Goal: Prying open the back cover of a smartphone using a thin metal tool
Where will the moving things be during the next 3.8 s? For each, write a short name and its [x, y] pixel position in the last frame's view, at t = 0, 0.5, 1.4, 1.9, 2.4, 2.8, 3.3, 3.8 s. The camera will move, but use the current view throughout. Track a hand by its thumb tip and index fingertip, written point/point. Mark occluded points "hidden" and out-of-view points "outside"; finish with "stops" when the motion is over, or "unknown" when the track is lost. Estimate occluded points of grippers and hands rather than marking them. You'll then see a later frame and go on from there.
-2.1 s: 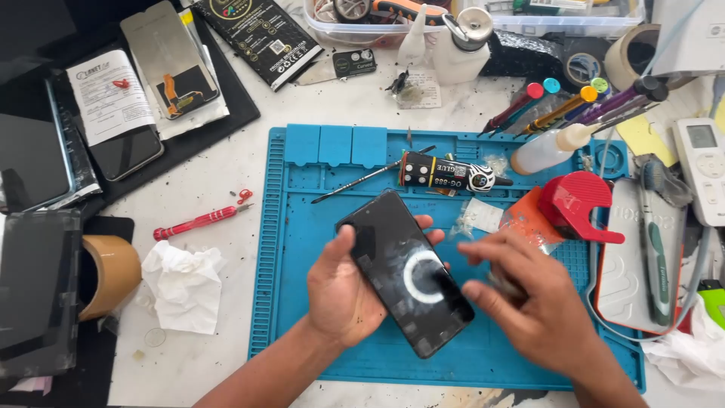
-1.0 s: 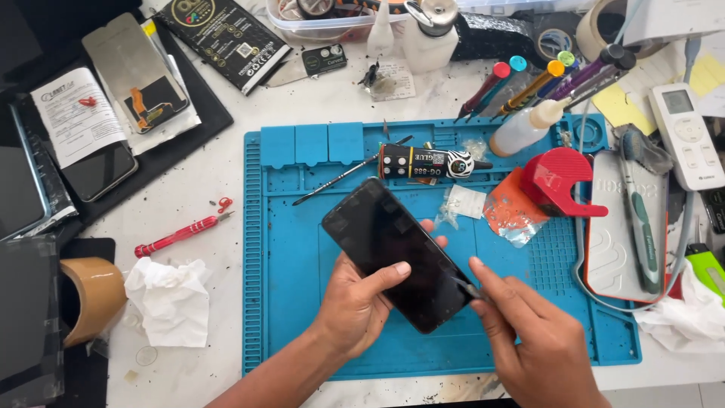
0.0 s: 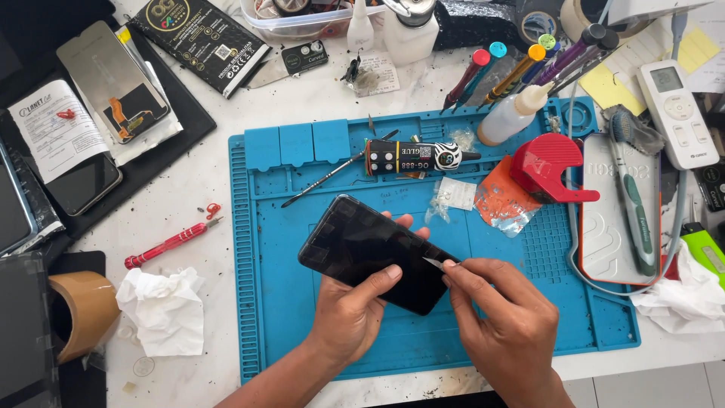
thin metal craft knife: [464, 280] [464, 278] [457, 278] [478, 278] [478, 315] [454, 287] [450, 275] [458, 276]
left hand: [397, 270]/[387, 219] [392, 269]/[383, 221] [392, 272]/[385, 222] [398, 270]/[392, 220] [401, 276]/[401, 230] [390, 266]/[383, 218] [391, 269]/[380, 220] [395, 273]/[384, 225]
right hand: [448, 273]/[446, 264] [449, 273]/[446, 266] [454, 268]/[431, 252] [454, 268]/[437, 252] [465, 309]/[450, 269] [438, 280]/[436, 271] [435, 266]/[432, 261] [436, 266]/[441, 238]

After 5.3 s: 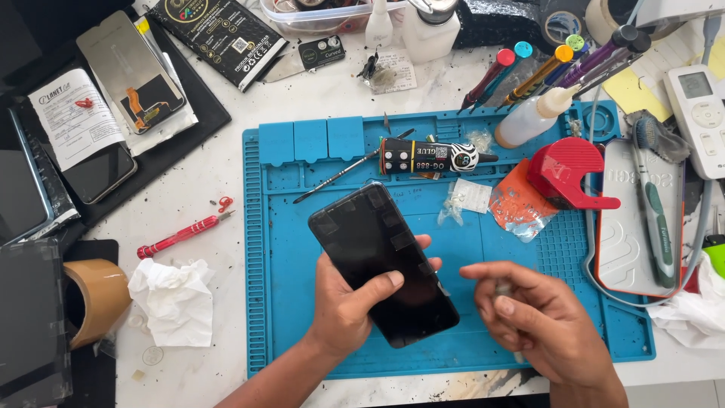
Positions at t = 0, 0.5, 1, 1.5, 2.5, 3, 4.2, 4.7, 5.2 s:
thin metal craft knife: [505, 308] [501, 303] [553, 279] [488, 216] [457, 298] [456, 296] [443, 291] [461, 294] [489, 293]
left hand: [401, 272]/[406, 235] [408, 283]/[422, 252] [386, 265]/[390, 229] [402, 256]/[402, 226] [429, 278]/[423, 239] [430, 278]/[416, 240] [420, 270]/[410, 248] [421, 274]/[417, 243] [424, 281]/[423, 244]
right hand: [496, 302]/[464, 270] [449, 292]/[450, 304] [509, 246]/[512, 252] [445, 228]/[460, 203] [453, 296]/[446, 280] [449, 297]/[445, 280] [437, 291]/[427, 265] [452, 293]/[438, 259] [437, 297]/[447, 261]

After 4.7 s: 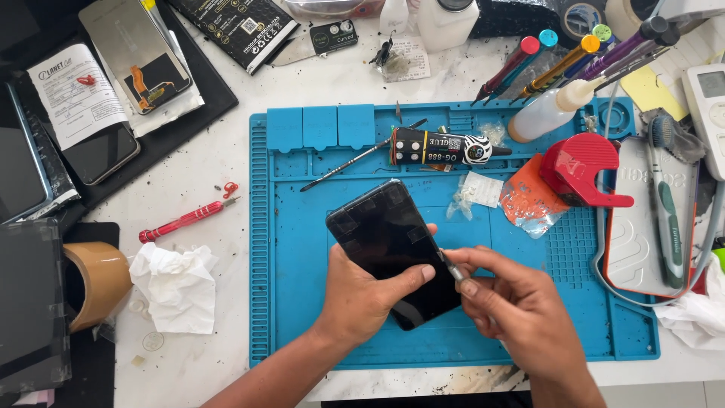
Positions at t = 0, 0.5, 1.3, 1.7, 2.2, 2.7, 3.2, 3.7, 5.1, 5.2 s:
black smartphone: [397, 255] [401, 260] [396, 284] [397, 272] [399, 257] [399, 258] [396, 260] [392, 263] [402, 262] [400, 262]
thin metal craft knife: [470, 290] [499, 289] [527, 285] [487, 222] [503, 251] [447, 280] stops
left hand: [432, 268]/[428, 237] [435, 275]/[434, 238] [410, 298]/[420, 241] [416, 283]/[420, 232] [413, 252]/[424, 210] [425, 263]/[428, 223] [424, 261]/[425, 229] [427, 255]/[427, 233] [425, 262]/[429, 225] [424, 261]/[427, 225]
right hand: [461, 288]/[446, 254] [446, 292]/[457, 256] [504, 261]/[507, 263] [466, 212]/[459, 199] [498, 263]/[481, 211] [451, 285]/[439, 260] [449, 283]/[443, 262] [452, 280]/[425, 248] [445, 278]/[442, 243] [443, 278]/[443, 241]

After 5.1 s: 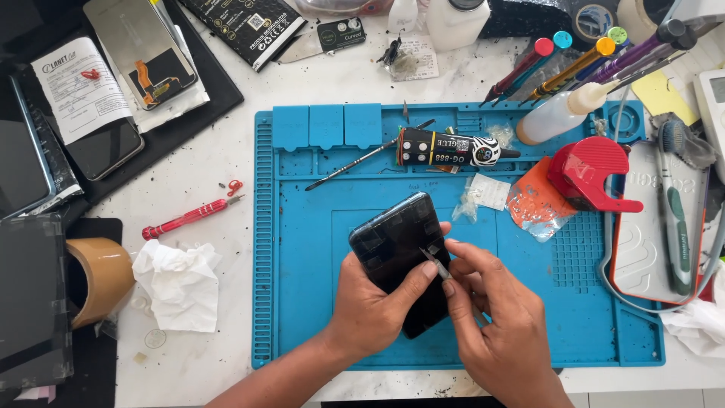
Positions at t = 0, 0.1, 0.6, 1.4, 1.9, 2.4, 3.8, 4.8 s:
black smartphone: [409, 264] [407, 264] [403, 264] [409, 266] [412, 272] [411, 269] [410, 280] [416, 272]
thin metal craft knife: [451, 281] [450, 281] [449, 281] [470, 283] [490, 301] [512, 284] [548, 207] [527, 215]
left hand: [433, 264]/[438, 227] [432, 264]/[435, 227] [432, 259]/[430, 227] [431, 267]/[439, 231] [430, 268]/[435, 231] [432, 269]/[434, 231] [411, 262]/[417, 218] [419, 256]/[415, 221]
right hand: [451, 281]/[450, 246] [450, 281]/[450, 244] [446, 278]/[431, 246] [471, 277]/[453, 243] [495, 287]/[474, 254] [474, 288]/[481, 233] [508, 184]/[512, 185] [501, 195]/[499, 179]

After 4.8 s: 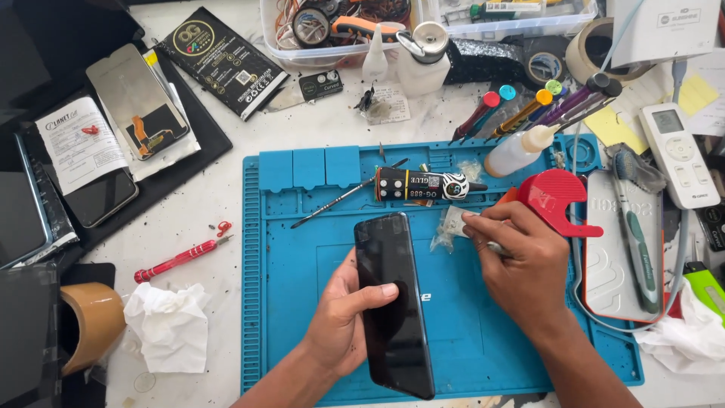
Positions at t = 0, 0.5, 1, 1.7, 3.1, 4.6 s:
black smartphone: [394, 304] [401, 307] [404, 309] [404, 309] [396, 305] [412, 311]
thin metal craft knife: [494, 246] [502, 249] [504, 251] [493, 245] [451, 293] [424, 303]
left hand: [395, 288]/[393, 254] [407, 291]/[401, 249] [413, 296]/[405, 251] [413, 296]/[407, 251] [406, 289]/[397, 252] [352, 275]/[393, 225]
right hand: [470, 227]/[466, 213] [478, 229]/[464, 223] [463, 236]/[469, 213] [461, 240]/[460, 236] [440, 296]/[439, 281] [423, 304]/[408, 288]

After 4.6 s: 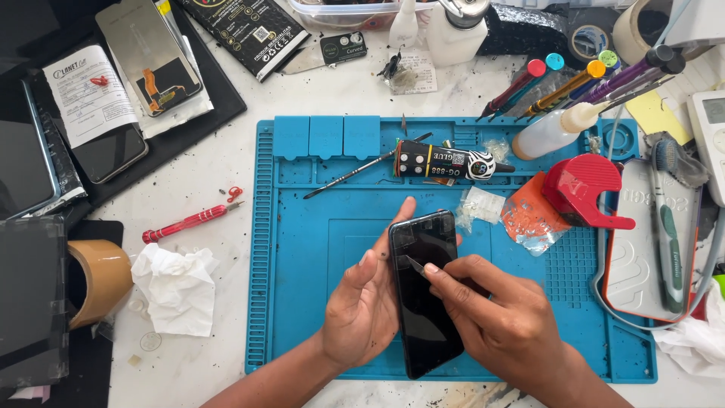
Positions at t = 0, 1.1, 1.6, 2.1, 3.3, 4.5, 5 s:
black smartphone: [429, 292] [430, 290] [428, 289] [426, 292] [418, 323] [432, 324] [427, 321]
thin metal craft knife: [442, 286] [445, 277] [442, 287] [440, 290] [458, 336] hidden hidden
left hand: [370, 250]/[414, 203] [360, 262]/[422, 203] [361, 266]/[419, 203] [362, 269]/[420, 205] [379, 356]/[409, 229] [476, 373]/[435, 235] [466, 367]/[441, 240]
right hand: [441, 287]/[426, 269] [445, 281]/[435, 262] [438, 290]/[426, 272] [432, 293]/[422, 273] [428, 296]/[430, 312] [469, 334]/[474, 339] [473, 339]/[484, 334]

